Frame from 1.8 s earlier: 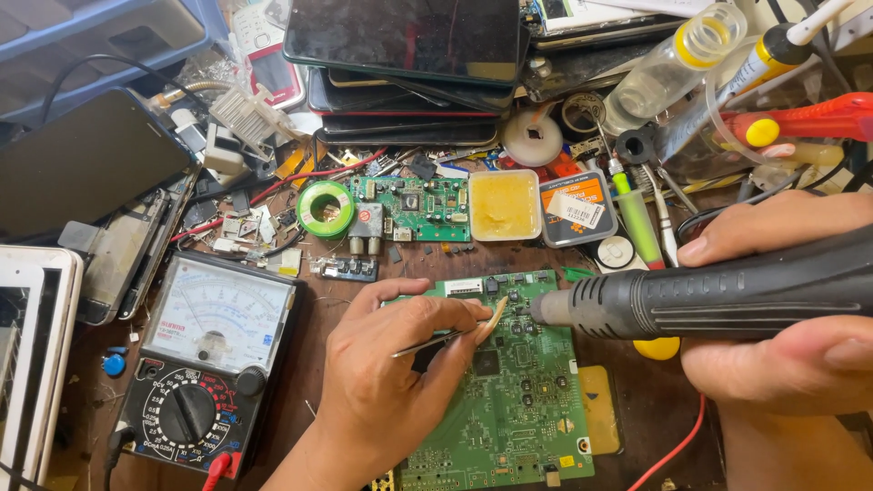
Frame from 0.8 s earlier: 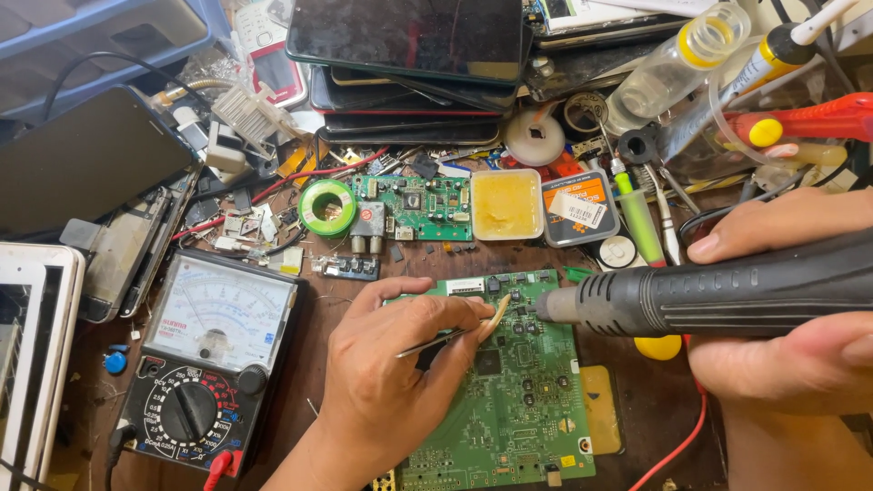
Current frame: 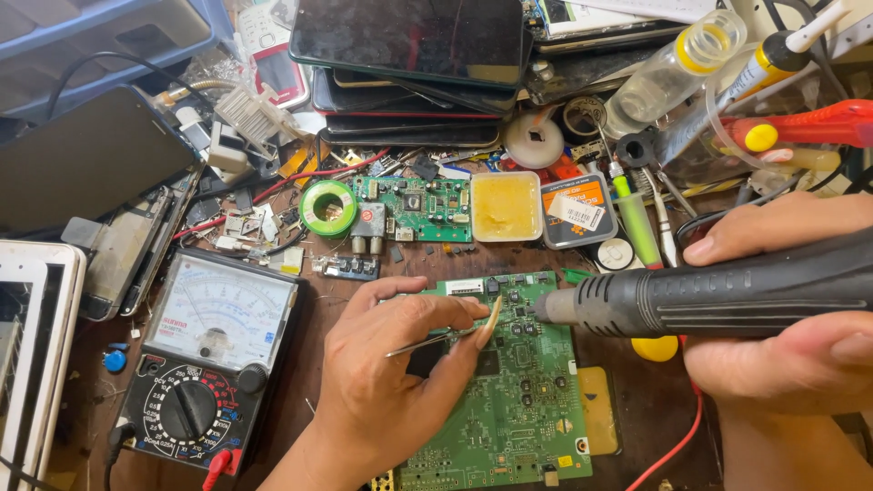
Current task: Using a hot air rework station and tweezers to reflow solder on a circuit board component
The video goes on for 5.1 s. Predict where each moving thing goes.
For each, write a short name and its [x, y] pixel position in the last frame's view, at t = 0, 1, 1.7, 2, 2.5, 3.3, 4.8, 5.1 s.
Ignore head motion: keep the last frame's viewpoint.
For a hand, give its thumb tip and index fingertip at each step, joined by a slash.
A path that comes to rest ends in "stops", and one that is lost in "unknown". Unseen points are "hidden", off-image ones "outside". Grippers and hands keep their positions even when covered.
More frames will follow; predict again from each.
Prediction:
right hand: [869, 317]/[735, 281] [851, 314]/[727, 270] [850, 315]/[724, 260] [843, 319]/[729, 262] [849, 324]/[726, 264] [852, 328]/[730, 270] stops

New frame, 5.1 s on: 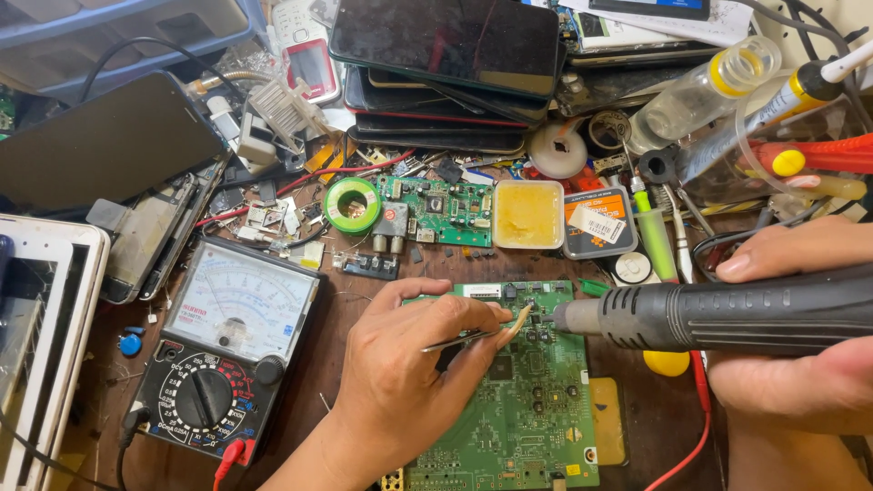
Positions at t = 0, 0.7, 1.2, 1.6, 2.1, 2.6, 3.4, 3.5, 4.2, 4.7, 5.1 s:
black hot air gun: [733, 315] [727, 320] [731, 319] [725, 329] [725, 336] [723, 333] [735, 334] [741, 332] stops
right hand: outside/[756, 289] outside/[752, 296] outside/[751, 297] outside/[749, 305] [869, 412]/[752, 319] [867, 395]/[781, 314] [857, 383]/[756, 322] outside/[760, 308] outside/[739, 312] outside/[732, 306] outside/[737, 306]

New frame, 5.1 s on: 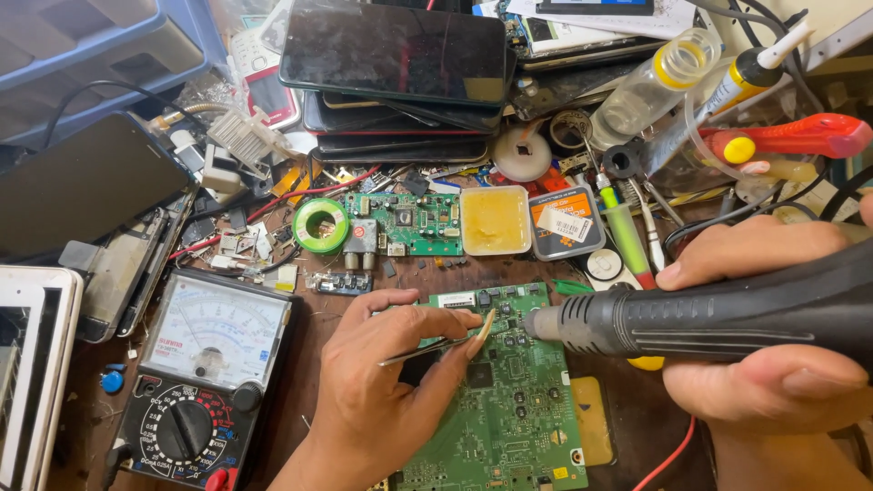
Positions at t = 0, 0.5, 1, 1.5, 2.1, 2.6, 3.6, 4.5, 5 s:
right hand: [822, 359]/[696, 297] [835, 377]/[756, 289] [820, 337]/[731, 287] [821, 364]/[771, 309] [824, 335]/[722, 298] [811, 362]/[753, 309] [837, 360]/[723, 291] [824, 341]/[743, 288] [814, 344]/[731, 293]

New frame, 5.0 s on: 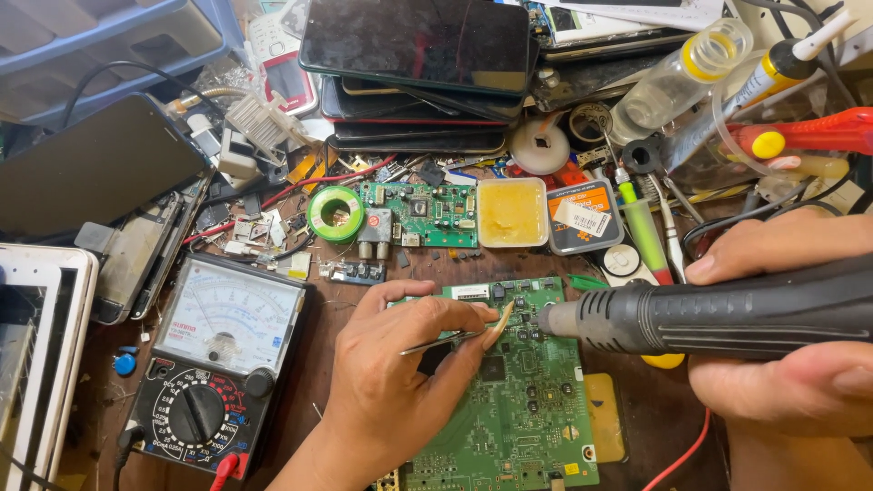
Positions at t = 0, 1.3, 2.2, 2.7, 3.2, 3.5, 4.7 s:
black hot air gun: [715, 316] [712, 315] [760, 312] [729, 311] [724, 311] [724, 307] [718, 311]
metal tweezers: [456, 338] [453, 338] [452, 336] [453, 337] [454, 337] [454, 337] [431, 321]
left hand: [492, 329]/[481, 326] [491, 331]/[483, 324] [490, 333]/[481, 323] [492, 331]/[482, 325] [493, 331]/[482, 325] [495, 330]/[484, 324] [466, 316]/[447, 304]
right hand: [851, 342]/[757, 291] [842, 349]/[751, 284] [844, 320]/[708, 312] [861, 331]/[721, 298] [842, 320]/[723, 290] [849, 317]/[736, 274] [835, 329]/[717, 304]

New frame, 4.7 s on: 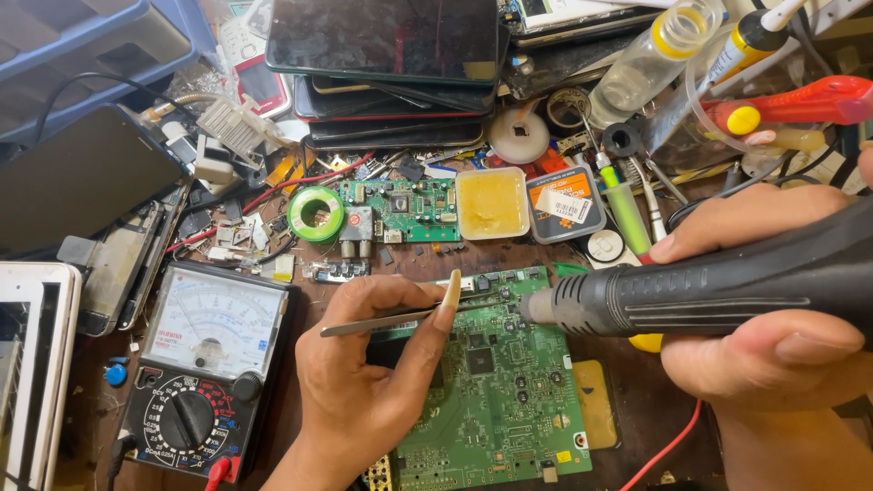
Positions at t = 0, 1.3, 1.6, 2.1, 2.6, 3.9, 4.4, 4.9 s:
metal tweezers: [409, 318] [429, 325] [430, 328] [425, 327] [422, 325] [429, 327] stops
left hand: [444, 311]/[425, 300] [463, 321]/[454, 314] [466, 320]/[453, 312] [462, 321]/[449, 313] [465, 319]/[452, 310] [468, 320]/[455, 316] stops
right hand: [798, 305]/[693, 286] [790, 311]/[763, 275] [822, 301]/[699, 273] [825, 298]/[724, 278] [830, 303]/[722, 266] [800, 304]/[698, 256] [789, 308]/[693, 261] [808, 298]/[699, 263]

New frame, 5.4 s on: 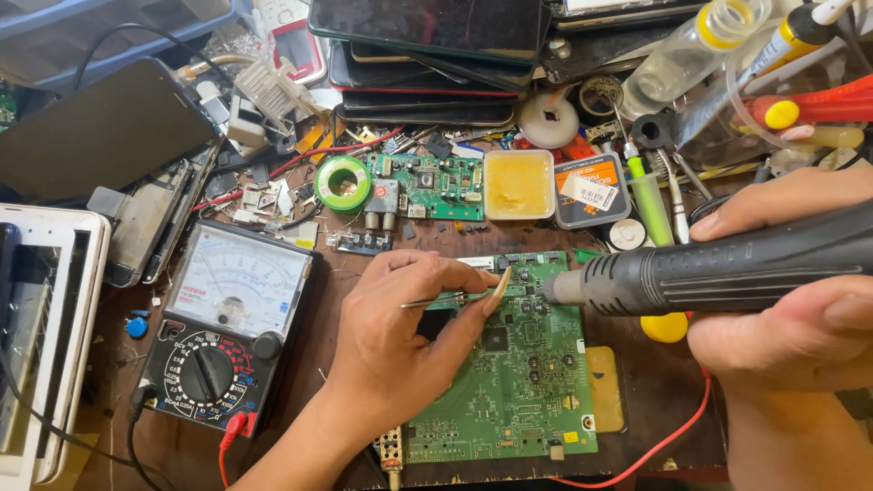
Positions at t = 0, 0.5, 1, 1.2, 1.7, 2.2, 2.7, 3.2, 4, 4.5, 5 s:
right hand: [848, 267]/[727, 258] [853, 262]/[734, 271] [859, 266]/[731, 263] [856, 270]/[731, 267] [858, 281]/[732, 258] [853, 287]/[732, 259] [854, 291]/[730, 251] [854, 294]/[730, 249] [856, 300]/[734, 249] [848, 287]/[730, 253] [830, 291]/[724, 264]

